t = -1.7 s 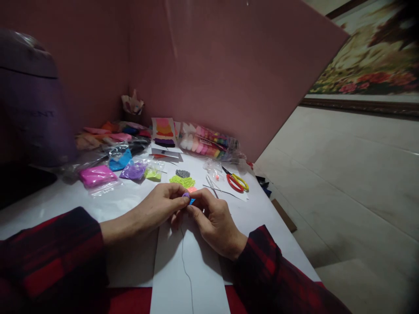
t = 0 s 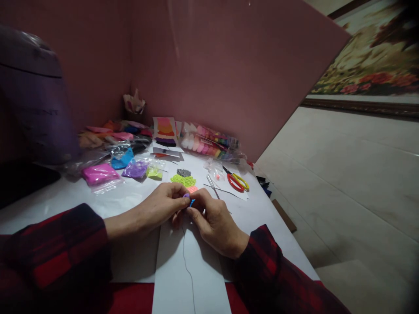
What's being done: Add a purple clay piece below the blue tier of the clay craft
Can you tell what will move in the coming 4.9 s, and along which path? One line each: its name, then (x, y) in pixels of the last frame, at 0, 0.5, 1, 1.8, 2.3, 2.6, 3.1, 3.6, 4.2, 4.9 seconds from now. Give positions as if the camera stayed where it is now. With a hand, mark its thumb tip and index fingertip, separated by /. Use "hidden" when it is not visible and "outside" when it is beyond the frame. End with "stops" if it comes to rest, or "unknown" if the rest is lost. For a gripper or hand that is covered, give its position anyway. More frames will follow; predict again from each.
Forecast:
left hand: (196, 198)/(193, 202) (195, 196)/(193, 199) (199, 195)/(196, 194) (199, 192)/(194, 197) (196, 194)/(198, 192) (194, 192)/(198, 190) (199, 198)/(196, 188) (195, 193)/(199, 193) (201, 198)/(202, 190) (199, 186)/(199, 194)
right hand: (191, 210)/(188, 204) (195, 201)/(189, 198) (199, 196)/(193, 195) stops

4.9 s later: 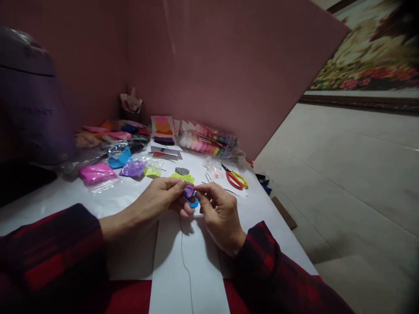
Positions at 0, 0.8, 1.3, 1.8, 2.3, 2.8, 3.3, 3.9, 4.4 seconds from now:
left hand: (196, 184)/(196, 192) (198, 194)/(193, 194) (197, 192)/(195, 192) (195, 188)/(195, 191) (194, 191)/(192, 183) (194, 193)/(193, 189) (197, 191)/(194, 191) (195, 196)/(195, 193) (195, 197)/(195, 194)

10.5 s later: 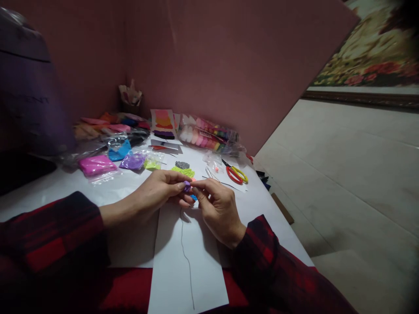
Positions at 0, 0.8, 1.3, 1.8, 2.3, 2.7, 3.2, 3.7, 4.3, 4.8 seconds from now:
left hand: (188, 185)/(194, 185) (196, 184)/(197, 184) (194, 185)/(196, 183) (195, 186)/(197, 182) (194, 187)/(197, 186) (193, 191)/(195, 191) (193, 195)/(195, 194) stops
right hand: (195, 189)/(188, 187) (196, 187)/(190, 184) (195, 188)/(189, 187) (195, 188)/(189, 187) (192, 192)/(185, 190) (190, 194)/(187, 196) (189, 197)/(187, 198) stops

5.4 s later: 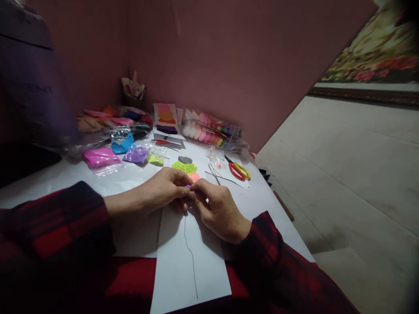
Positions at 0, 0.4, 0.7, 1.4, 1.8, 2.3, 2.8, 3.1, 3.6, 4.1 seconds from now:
small purple and blue clay craft: (188, 188) (188, 188) (188, 188) (188, 186) (192, 187) (190, 181) (189, 179) (190, 178) (191, 177) (195, 179)
left hand: (197, 192)/(197, 193) (197, 193)/(198, 193) (196, 192)/(197, 194) (196, 188)/(197, 190) (201, 181)/(197, 181) (195, 177)/(193, 178) (194, 170)/(192, 175) (196, 169)/(193, 174) (198, 170)/(193, 172) (200, 176)/(195, 175)
right hand: (191, 194)/(190, 196) (191, 195)/(189, 196) (191, 195)/(190, 196) (192, 195)/(190, 194) (195, 186)/(194, 188) (191, 188)/(191, 185) (193, 180)/(196, 178) (198, 173)/(195, 176) (192, 177)/(193, 178) (193, 179)/(194, 184)

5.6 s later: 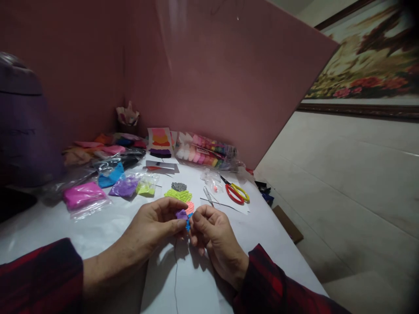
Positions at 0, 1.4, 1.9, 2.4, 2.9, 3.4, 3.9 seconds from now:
left hand: (194, 219)/(189, 209) (190, 212)/(186, 209) (187, 211)/(186, 209) (186, 209)/(186, 209) (189, 211)/(186, 209) (189, 207)/(189, 213) (193, 217)/(190, 221)
right hand: (194, 208)/(193, 219) (195, 209)/(192, 218) (192, 213)/(191, 222) (199, 206)/(196, 220) (200, 204)/(197, 222) (187, 215)/(188, 220) (193, 210)/(193, 224)

